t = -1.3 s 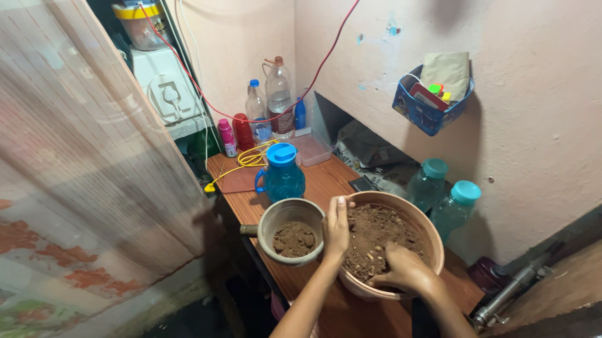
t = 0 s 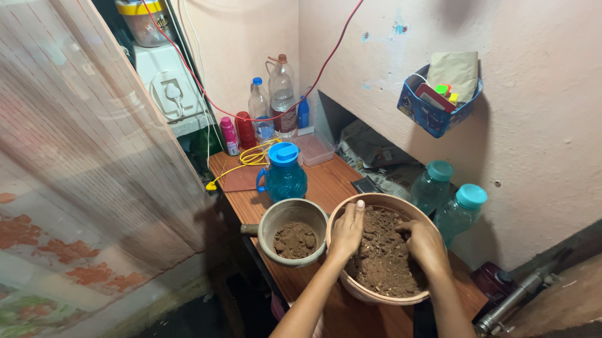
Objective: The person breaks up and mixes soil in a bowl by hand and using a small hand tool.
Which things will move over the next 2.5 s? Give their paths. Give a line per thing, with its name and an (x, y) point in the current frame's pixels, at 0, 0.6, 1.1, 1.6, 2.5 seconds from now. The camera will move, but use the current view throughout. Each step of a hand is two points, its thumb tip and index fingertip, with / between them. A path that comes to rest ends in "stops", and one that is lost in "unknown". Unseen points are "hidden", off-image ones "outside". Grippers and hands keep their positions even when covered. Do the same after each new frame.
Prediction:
left hand: (359, 203)/(358, 214) (357, 201)/(357, 207) (352, 199)/(354, 202) (353, 199)/(355, 201) (353, 201)/(356, 206)
right hand: (410, 247)/(398, 226) (407, 237)/(395, 227) (387, 224)/(376, 214) (366, 240)/(362, 226) (374, 229)/(367, 230)

